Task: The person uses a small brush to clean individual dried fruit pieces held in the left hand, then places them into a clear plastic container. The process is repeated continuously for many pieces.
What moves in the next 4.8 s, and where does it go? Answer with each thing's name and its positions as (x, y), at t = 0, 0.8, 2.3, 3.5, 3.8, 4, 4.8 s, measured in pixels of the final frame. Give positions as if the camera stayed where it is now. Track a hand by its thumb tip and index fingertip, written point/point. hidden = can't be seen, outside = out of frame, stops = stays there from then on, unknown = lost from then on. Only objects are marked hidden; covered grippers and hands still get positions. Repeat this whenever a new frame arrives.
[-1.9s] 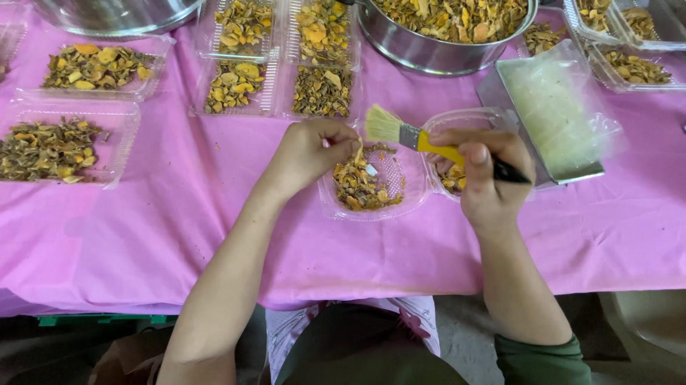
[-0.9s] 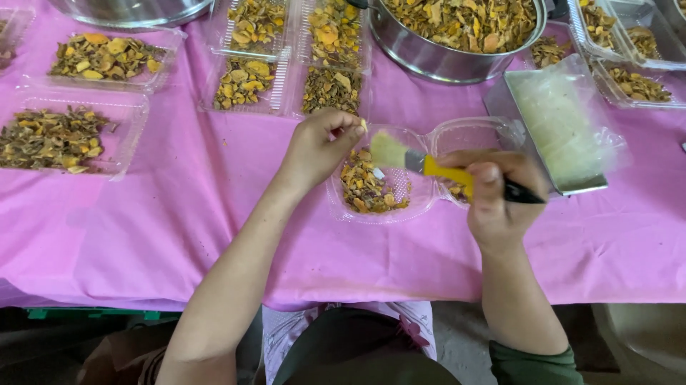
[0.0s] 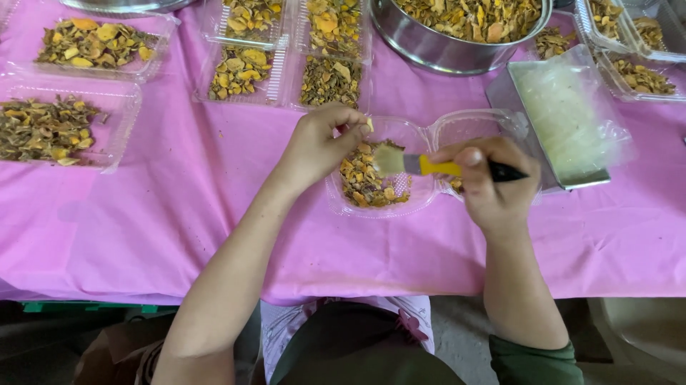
yellow-handled brush: (442, 167) (445, 151) (577, 124) (507, 137) (473, 146) (468, 162) (467, 154)
left hand: (365, 132)/(372, 129) (361, 129)/(372, 120) (438, 138)/(439, 145) (357, 152)/(350, 158) (383, 131)/(387, 130) (375, 128)/(379, 125) (371, 131)/(372, 125)
right hand: (472, 148)/(460, 162) (507, 144)/(483, 150) (654, 125)/(626, 131) (559, 118)/(542, 125) (525, 142)/(504, 145) (509, 153)/(485, 161) (517, 167)/(491, 159)

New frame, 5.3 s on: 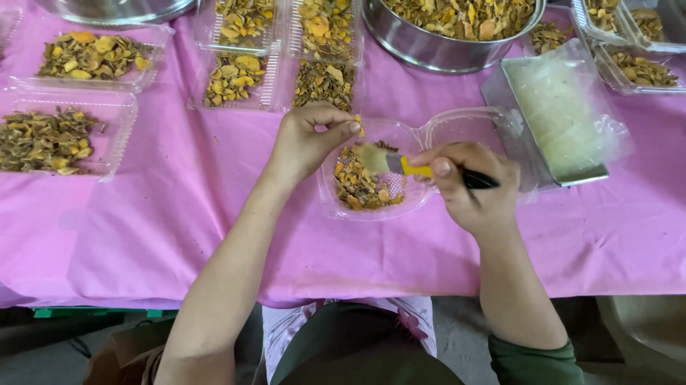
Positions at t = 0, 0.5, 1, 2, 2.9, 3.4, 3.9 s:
yellow-handled brush: (420, 168) (574, 129) (570, 123) (515, 129) (454, 143) (410, 177) (451, 163)
yellow dried fruit slice: hidden hidden hidden hidden (372, 145) (361, 128) (355, 117)
left hand: (359, 128)/(362, 124) (427, 125)/(422, 133) (366, 159)/(366, 164) (357, 164)/(350, 167) (360, 145)/(354, 149) (355, 129)/(356, 134) (349, 121)/(357, 129)
right hand: (444, 160)/(438, 166) (638, 126)/(614, 127) (633, 118)/(609, 123) (555, 115)/(545, 122) (495, 134)/(469, 141) (422, 156)/(414, 163) (497, 158)/(477, 165)

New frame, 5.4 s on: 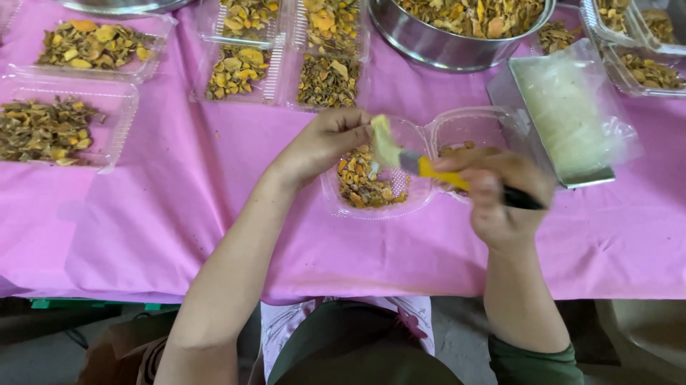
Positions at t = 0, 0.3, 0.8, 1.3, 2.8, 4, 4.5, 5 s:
yellow-handled brush: (446, 174) (480, 159) (427, 188) (430, 179) (547, 135) (443, 160) (466, 140) (431, 163)
left hand: (376, 128)/(383, 139) (375, 126)/(385, 136) (376, 123)/(385, 135) (364, 123)/(356, 141) (361, 149)/(354, 160) (370, 105)/(372, 101) (373, 107)/(375, 102) (373, 111)/(375, 105)
right hand: (486, 176)/(472, 180) (533, 179)/(501, 171) (454, 173)/(439, 177) (446, 177)/(436, 174) (604, 128)/(582, 127) (488, 149)/(469, 158) (523, 155)/(494, 151) (466, 157)/(453, 164)

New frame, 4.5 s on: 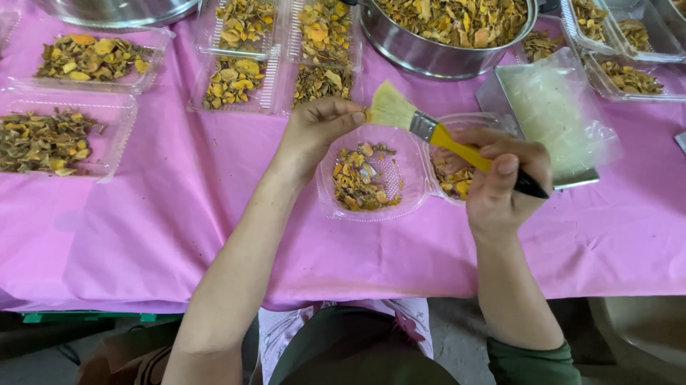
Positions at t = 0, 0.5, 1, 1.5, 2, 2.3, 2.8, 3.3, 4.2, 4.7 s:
yellow-handled brush: (454, 145) (422, 168) (441, 157) (452, 150) (432, 170) (454, 152) (447, 155) (434, 155) (435, 165) (556, 127)
left hand: (366, 116)/(367, 111) (366, 120)/(368, 114) (368, 117)/(371, 112) (370, 122)/(373, 115) (360, 115)/(367, 108) (359, 117)/(372, 114) (359, 123)/(377, 115) (357, 133)/(373, 128) (353, 118)/(366, 110) (424, 146)/(430, 154)
right hand: (507, 159)/(481, 156) (455, 162)/(442, 169) (479, 160)/(462, 162) (499, 170)/(476, 165) (467, 158)/(455, 167) (525, 155)/(497, 156) (503, 154)/(481, 156) (468, 156)/(457, 158) (466, 162)/(449, 167) (624, 129)/(597, 130)

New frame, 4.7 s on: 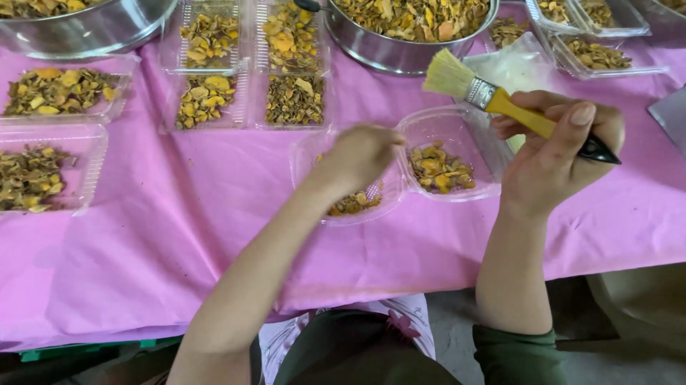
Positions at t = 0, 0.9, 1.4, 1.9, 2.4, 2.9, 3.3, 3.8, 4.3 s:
yellow-handled brush: (517, 112) (482, 117) (402, 153) (424, 143) (413, 163) (509, 125) (499, 127) (385, 162) (407, 142)
left hand: (397, 143)/(405, 150) (338, 167)/(336, 178) (336, 130)/(342, 121) (336, 129)/(341, 122) (341, 133)/(343, 128) (407, 124)/(411, 148) (335, 155)/(333, 162) (328, 125)/(334, 127) (328, 127)/(333, 124)
right hand: (578, 109)/(556, 112) (525, 112)/(514, 115) (449, 147)/(435, 153) (469, 142)/(446, 148) (448, 149)/(434, 158) (575, 111)/(548, 121) (555, 114)/(535, 119) (414, 136)/(405, 153) (446, 143)/(425, 148)

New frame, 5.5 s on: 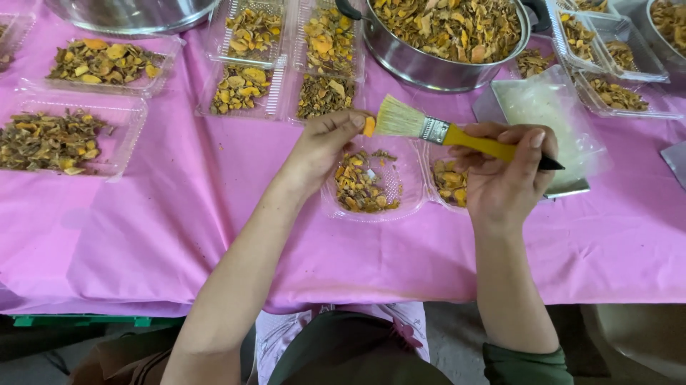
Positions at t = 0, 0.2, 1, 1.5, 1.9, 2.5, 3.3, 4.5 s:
yellow-handled brush: (465, 138) (442, 159) (534, 130) (517, 132) (426, 169) (462, 145) (436, 173) (460, 132)
orange dried fruit slice: (369, 126) (372, 130) (484, 130) hidden hidden hidden hidden hidden
small brownish dried fruit piece: hidden hidden hidden hidden (370, 118) (375, 127) (378, 138) hidden
left hand: (362, 121)/(378, 127) (368, 118)/(384, 130) (452, 146)/(468, 128) (371, 185)/(369, 189) (370, 122)/(373, 121) (368, 128)/(379, 126) (375, 139)/(375, 149) (350, 175)/(344, 177)
right hand: (538, 135)/(500, 145) (510, 136)/(480, 151) (618, 137)/(578, 135) (590, 133)/(556, 136) (465, 143)/(445, 161) (535, 147)/(499, 149) (468, 148)/(449, 154) (485, 124)/(465, 121)

